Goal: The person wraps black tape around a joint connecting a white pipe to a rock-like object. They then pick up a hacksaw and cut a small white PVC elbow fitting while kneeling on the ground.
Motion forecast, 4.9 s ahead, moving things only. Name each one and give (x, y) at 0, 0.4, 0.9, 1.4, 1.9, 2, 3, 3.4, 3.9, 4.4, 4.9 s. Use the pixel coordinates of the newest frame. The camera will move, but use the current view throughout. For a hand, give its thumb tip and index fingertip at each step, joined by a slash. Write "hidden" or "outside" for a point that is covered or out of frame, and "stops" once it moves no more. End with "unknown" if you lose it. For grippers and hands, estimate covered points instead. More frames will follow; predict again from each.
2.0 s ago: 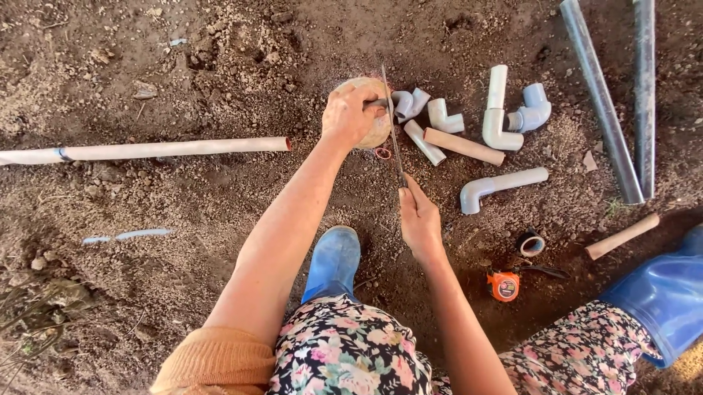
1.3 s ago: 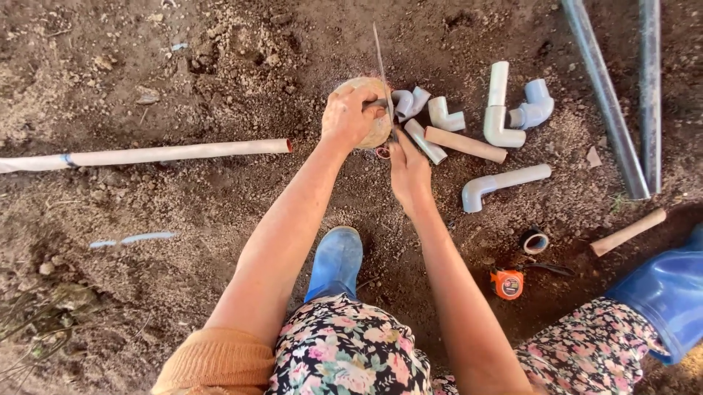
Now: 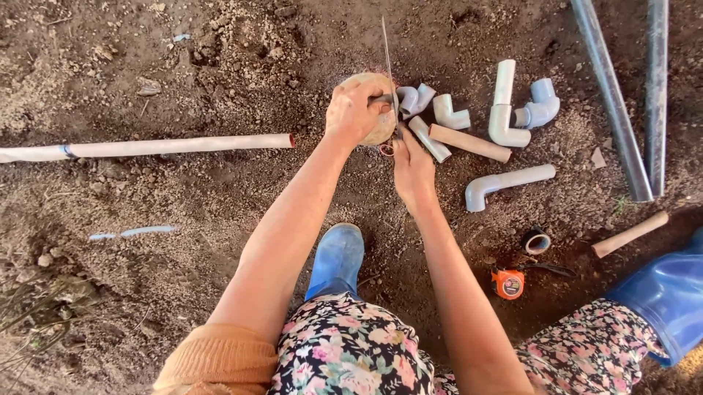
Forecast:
hand saw with dark handle: (392, 88) (397, 128) (389, 70) (403, 164) (404, 167) (405, 166) (399, 147) (403, 146) (401, 151) (385, 75) (401, 146)
right hand: (398, 142)/(400, 129) (410, 178)/(409, 163) (397, 129)/(398, 116) (412, 215)/(410, 198) (419, 221)/(415, 204) (420, 219)/(415, 201) (416, 202)/(412, 186) (420, 203)/(415, 187) (417, 203)/(413, 188) (398, 128)/(399, 115) (415, 199)/(411, 183)

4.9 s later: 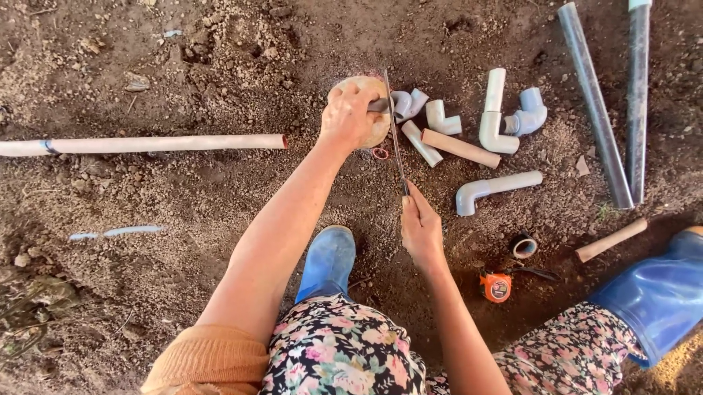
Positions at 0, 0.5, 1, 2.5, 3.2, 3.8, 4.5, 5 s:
hand saw with dark handle: (397, 145) (385, 69) (396, 145) (388, 96) (396, 138) (397, 151) stops
left hand: (379, 115)/(375, 97) (375, 113)/(373, 97) (378, 114)/(373, 97) (375, 103)/(377, 91) (374, 105)/(374, 93) (361, 113)/(354, 99) (352, 117)/(338, 109) (359, 123)/(346, 107)
right hand: (410, 198)/(406, 182) (395, 123)/(396, 110) (411, 198)/(406, 182) (403, 152)/(400, 136) (409, 197)/(408, 176) (410, 202)/(411, 184) stops

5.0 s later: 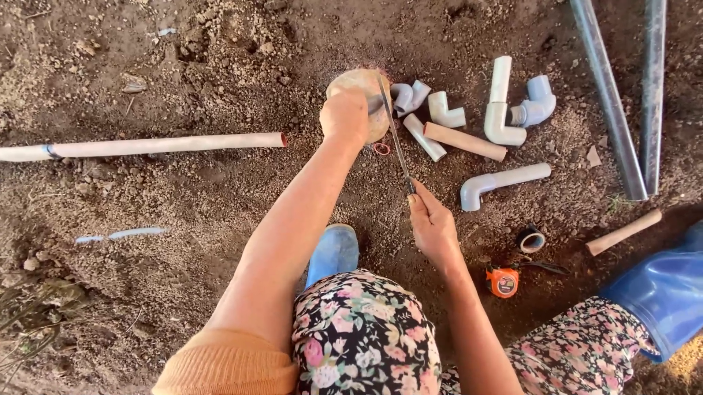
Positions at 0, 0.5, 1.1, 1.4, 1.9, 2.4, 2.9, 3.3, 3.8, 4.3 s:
hand saw with dark handle: (397, 145) (396, 147) (402, 140) (395, 151) (394, 147) (378, 94) (392, 154) (392, 149) (380, 117) (391, 152)
left hand: (362, 118)/(348, 102) (362, 117)/(346, 103) (351, 112)/(342, 105) (350, 109)/(343, 103) (349, 109)/(342, 103) (349, 112)/(342, 106) (356, 116)/(342, 102) (355, 114)/(341, 104) (351, 115)/(341, 106) (358, 116)/(344, 103)
right hand: (415, 198)/(413, 181) (411, 199)/(409, 183) (420, 202)/(417, 185) (410, 204)/(409, 187) (410, 203)/(407, 187) (397, 147)/(393, 134) (408, 205)/(406, 188) (410, 206)/(408, 190) (398, 170)/(396, 157) (408, 206)/(407, 189)

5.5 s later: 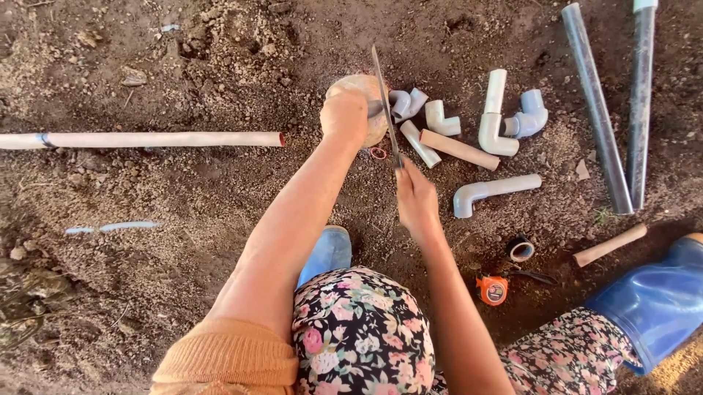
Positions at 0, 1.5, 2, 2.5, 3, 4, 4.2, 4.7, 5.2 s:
hand saw with dark handle: (389, 118) (394, 147) (373, 76) (389, 141) (391, 113) (387, 117) (395, 145) (384, 81) (390, 130)
left hand: (358, 116)/(343, 101) (356, 107)/(344, 100) (353, 109)/(344, 103) (357, 110)/(346, 102) (357, 107)/(349, 100) (368, 115)/(358, 105) (369, 112)/(357, 97) (357, 112)/(347, 102) (357, 111)/(345, 98)
right hand: (405, 171)/(400, 155) (404, 200)/(404, 185) (385, 127)/(386, 113) (401, 196)/(402, 179) (405, 165)/(405, 152) (396, 175)/(395, 160) (401, 199)/(405, 184) (389, 131)/(392, 119) (399, 185)/(401, 170)

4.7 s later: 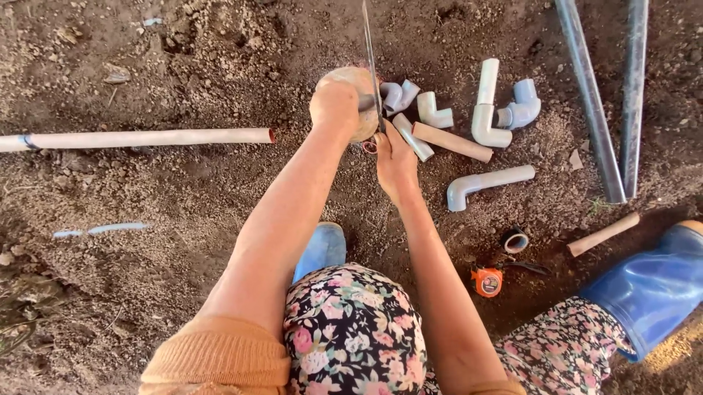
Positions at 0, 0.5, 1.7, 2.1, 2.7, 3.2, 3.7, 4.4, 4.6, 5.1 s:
hand saw with dark handle: (376, 81) (383, 132) (371, 69) (386, 150) (376, 86) (382, 116) (380, 127) (420, 184) (462, 245) (486, 351)
short dark gray pipe piece: (365, 102) (365, 103) (364, 99) (364, 100) (367, 103) (367, 99) (364, 101) (373, 66) (444, 51) (367, 213)
left hand: (349, 111)/(339, 101) (349, 110)/(336, 97) (353, 108)/(342, 101) (344, 105)/(337, 101) (347, 108)/(338, 102) (346, 106)/(338, 100) (349, 110)/(340, 103) (382, 87)/(371, 58) (448, 86)/(424, 31) (387, 254)/(368, 185)
right hand: (381, 134)/(384, 121) (393, 188)/(394, 172) (380, 127)/(382, 113) (392, 205)/(397, 187) (384, 142)/(385, 128) (392, 171)/(391, 156) (389, 183)/(390, 167) (439, 266)/(426, 237) (467, 344)/(452, 299) outside/(457, 378)

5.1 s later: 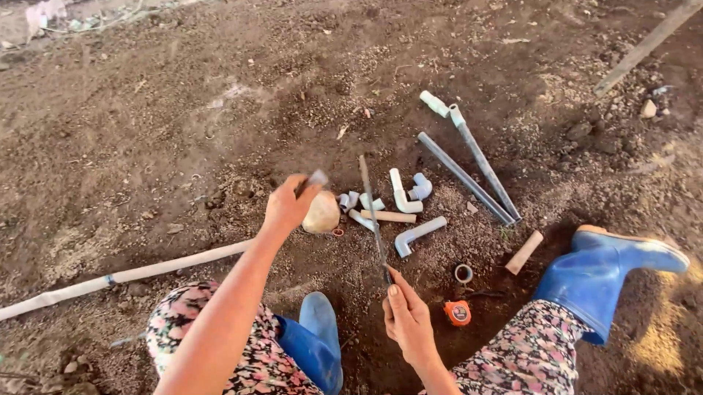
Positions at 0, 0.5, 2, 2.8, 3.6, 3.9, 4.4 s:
hand saw with dark handle: (376, 228) (344, 238) (342, 206) (337, 227) (336, 230) stops
short dark gray pipe piece: (311, 183) (314, 200) (328, 211) (310, 200) (311, 202) stops
left hand: (319, 190)/(311, 180) (323, 208)/(319, 199) (339, 218)/(327, 207) (321, 203)/(307, 203) (323, 207)/(306, 210) (324, 207)/(307, 210) (319, 210)/(307, 211)
right hand: (392, 290)/(386, 269) (361, 296)/(362, 276) (358, 258)/(358, 244) (358, 276)/(358, 259) (355, 280)/(355, 261) (355, 279)/(354, 261) (356, 285)/(353, 269)

